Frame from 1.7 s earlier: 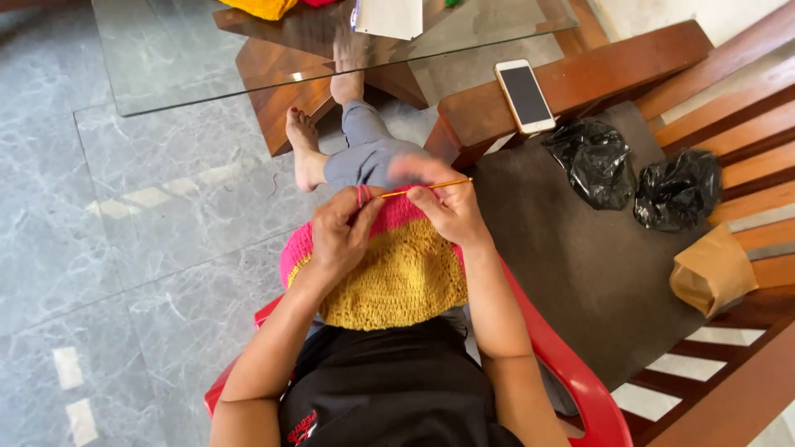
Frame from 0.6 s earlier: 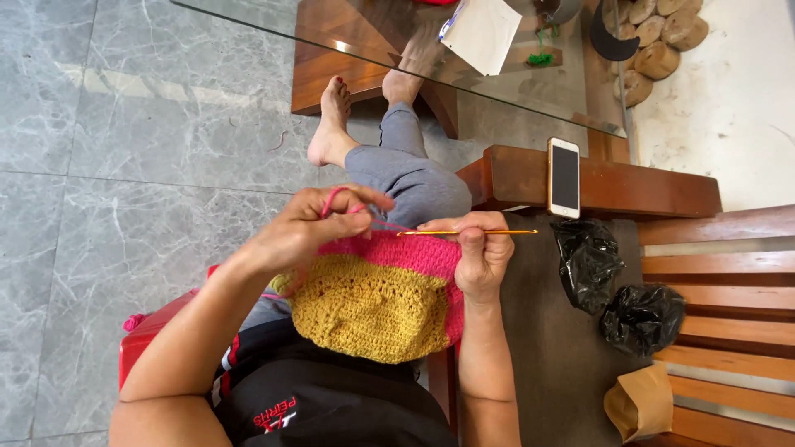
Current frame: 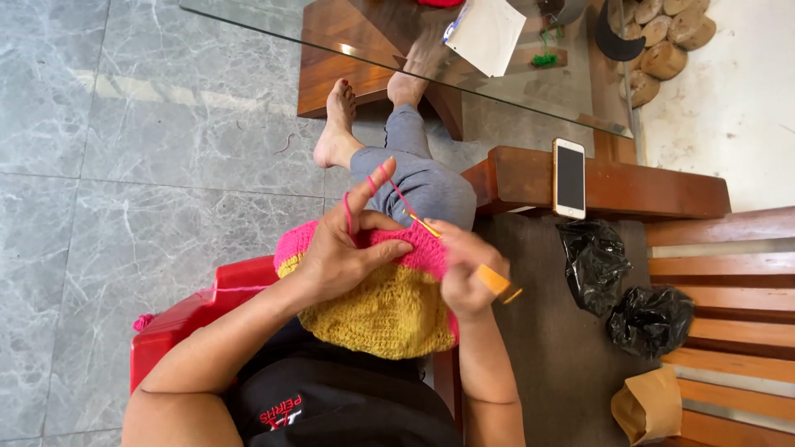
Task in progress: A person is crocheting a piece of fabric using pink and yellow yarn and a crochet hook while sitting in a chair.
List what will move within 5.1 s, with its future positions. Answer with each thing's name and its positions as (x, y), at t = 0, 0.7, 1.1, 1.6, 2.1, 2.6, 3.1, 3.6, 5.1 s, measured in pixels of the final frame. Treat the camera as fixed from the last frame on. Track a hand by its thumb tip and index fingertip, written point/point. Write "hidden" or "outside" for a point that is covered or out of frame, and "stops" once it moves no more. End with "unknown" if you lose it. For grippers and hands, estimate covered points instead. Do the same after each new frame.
gold crochet hook: (463, 257) (471, 245) (453, 293) (446, 296) (456, 259) (466, 253) (443, 280) (413, 266) (475, 292)
left hand: (411, 252)/(390, 164) (398, 268)/(406, 202) (396, 254)/(398, 199) (393, 252)/(393, 208) (409, 281)/(405, 243) (363, 234)/(375, 252) (408, 268)/(395, 200) (394, 253)/(386, 199) (388, 259)/(383, 224)
right hand: (449, 259)/(444, 242) (499, 247)/(469, 244) (432, 300)/(426, 275) (432, 310)/(433, 280) (475, 262)/(446, 257) (486, 247)/(460, 252) (439, 289)/(429, 268) (402, 276)/(405, 261) (492, 300)/(472, 284)

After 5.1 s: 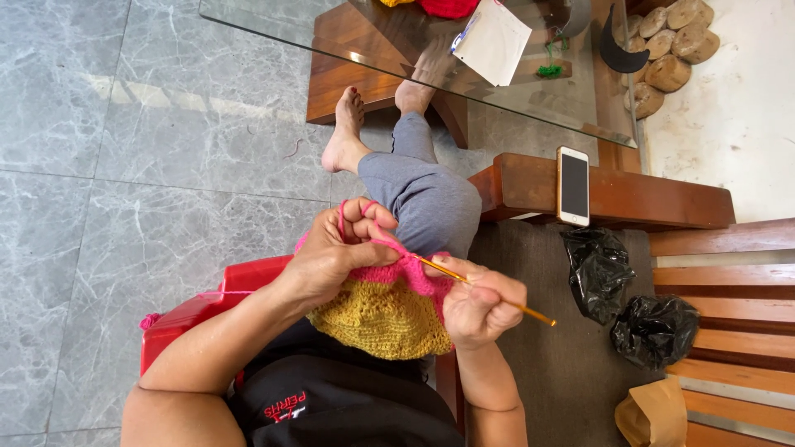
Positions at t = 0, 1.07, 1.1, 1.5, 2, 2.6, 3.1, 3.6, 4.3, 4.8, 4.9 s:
gold crochet hook: (482, 289) (470, 257) (470, 257) (429, 276) (484, 293) (493, 277) (485, 287) (453, 263) (489, 264) (491, 273) (487, 266)
left hand: (397, 256)/(392, 223) (404, 285)/(420, 190) (413, 287)/(420, 188) (417, 269)/(408, 199) (402, 264)/(409, 224) (415, 288)/(421, 236) (395, 286)/(410, 251) (421, 286)/(411, 200) (406, 294)/(430, 219) (409, 280)/(420, 224) (412, 284)/(419, 227)
right hand: (499, 298)/(479, 282) (484, 258)/(462, 257) (487, 257)/(466, 254) (418, 282)/(420, 272) (496, 302)/(480, 282) (514, 282)/(492, 274) (506, 296)/(486, 282) (469, 267)/(447, 260) (508, 267)/(484, 263) (515, 282)/(494, 269) (517, 272)/(493, 266)

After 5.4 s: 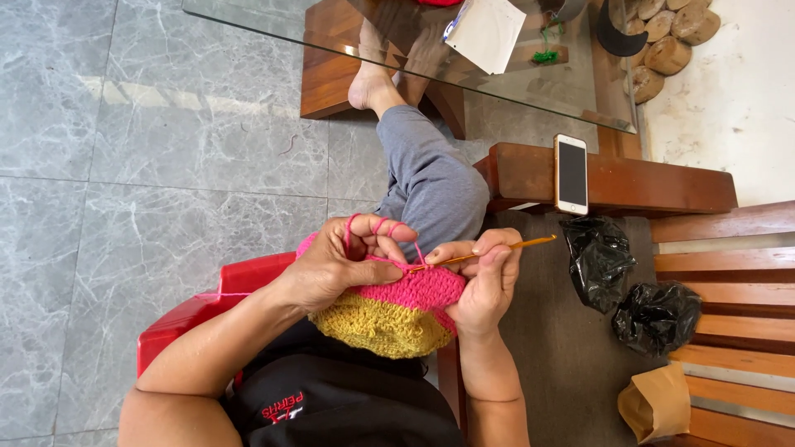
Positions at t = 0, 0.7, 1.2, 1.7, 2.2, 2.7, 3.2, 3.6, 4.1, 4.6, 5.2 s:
pink and yellow crocheted fabric: (385, 307) (378, 294) (380, 297) (379, 299) (375, 298) (377, 299) (391, 290) (389, 297) (388, 304) (379, 300) (380, 307)
gold crochet hook: (482, 253) (417, 267) (476, 278) (434, 278) (443, 288) (473, 266) (487, 252) (479, 265) (448, 287) (446, 287) (483, 292)
left hand: (400, 279)/(410, 234) (390, 244)/(389, 214) (403, 265)/(402, 208) (409, 265)/(402, 199) (400, 267)/(402, 202) (395, 268)/(397, 237) (369, 228)/(349, 253) (385, 228)/(365, 232) (412, 275)/(391, 187) (402, 272)/(403, 195) (403, 287)/(417, 226)
right hand: (512, 250)/(488, 249) (409, 278)/(411, 271) (492, 287)/(475, 272) (417, 273)/(418, 265) (442, 300)/(441, 281) (489, 266)/(471, 260) (509, 246)/(493, 248) (499, 260)/(481, 263) (448, 292)/(437, 281) (446, 302)/(440, 282) (492, 302)/(475, 286)

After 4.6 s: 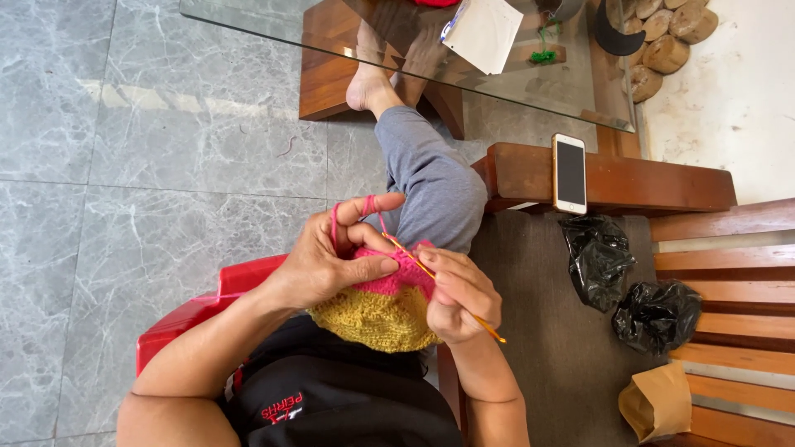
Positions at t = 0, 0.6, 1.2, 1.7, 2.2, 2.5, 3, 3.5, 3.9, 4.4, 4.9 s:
pink and yellow crocheted fabric: (376, 300) (377, 308) (377, 301) (391, 287) (388, 293) (386, 293) (388, 295) (384, 300) stops
gold crochet hook: (443, 287) (480, 292) (438, 261) (431, 206) (454, 247) (475, 257) (476, 271) (466, 273) (467, 267) (473, 274) (426, 286)
left hand: (399, 271)/(400, 195) (400, 287)/(414, 226) (410, 264)/(411, 224) (376, 216)/(367, 215) (398, 241)/(395, 235) (379, 247)/(371, 258) (384, 260)/(401, 187) (409, 267)/(400, 181) (413, 284)/(414, 197) (399, 273)/(405, 213) (402, 276)/(410, 221)
right hand: (443, 302)/(437, 282) (489, 301)/(472, 285) (445, 265)/(430, 257) (450, 267)/(452, 263) (414, 244)/(401, 231) (438, 246)/(424, 236) (438, 263)/(434, 254) (438, 263)/(431, 252) (441, 252)/(434, 245) (440, 269)/(432, 259) (414, 285)/(407, 280)

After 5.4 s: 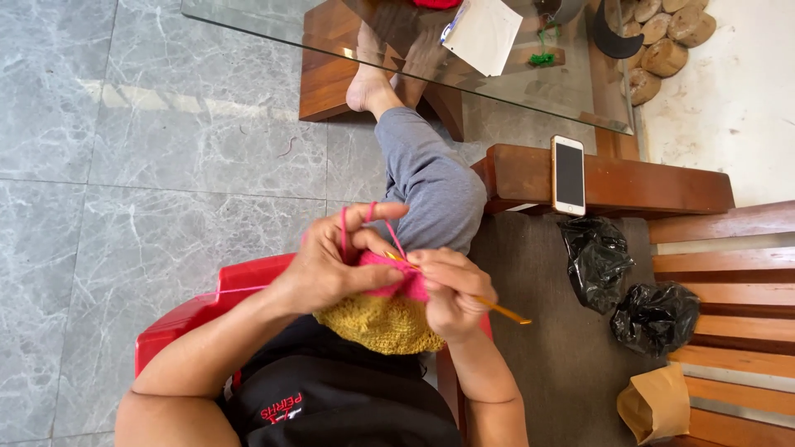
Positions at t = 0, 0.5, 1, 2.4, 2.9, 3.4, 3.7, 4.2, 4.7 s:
gold crochet hook: (457, 288) (428, 264) (471, 293) (474, 255) (466, 269) (429, 288) (472, 298) (453, 304) (470, 298)
left hand: (402, 286)/(405, 213) (408, 267)/(383, 186) (392, 266)/(387, 184) (377, 225)/(385, 198) (397, 301)/(389, 174) (405, 299)/(393, 186) (387, 295)/(406, 201) (398, 292)/(405, 203) (385, 275)/(401, 215)
right hand: (424, 280)/(422, 274) (415, 260)/(407, 249) (461, 295)/(445, 278) (477, 253)/(458, 254) (463, 270)/(451, 265) (408, 286)/(407, 281) (464, 304)/(451, 289) (435, 307)/(427, 296) (461, 299)/(446, 296)

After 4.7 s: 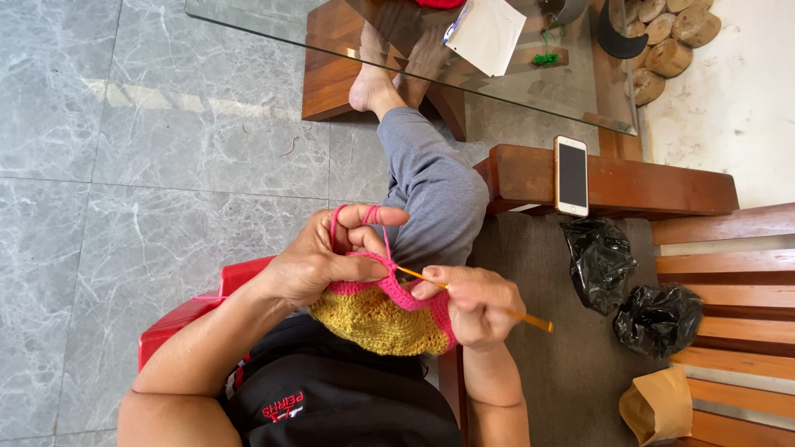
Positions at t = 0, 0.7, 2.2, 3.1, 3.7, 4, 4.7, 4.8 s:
gold crochet hook: (472, 297) (476, 255) (421, 295) (480, 278) (439, 278) (423, 283) (481, 278) (465, 282)
left hand: (388, 274)/(404, 214) (396, 271)/(410, 213) (402, 262)/(395, 203) (392, 263)/(394, 241) (406, 272)/(376, 176) (403, 285)/(386, 181) (393, 270)/(404, 210) (404, 281)/(406, 203)
right hand: (464, 298)/(448, 295) (476, 250)/(454, 247) (414, 291)/(407, 282) (485, 277)/(462, 272) (426, 283)/(419, 269) (409, 282)/(403, 274) (486, 283)/(461, 276) (457, 280)/(440, 270)

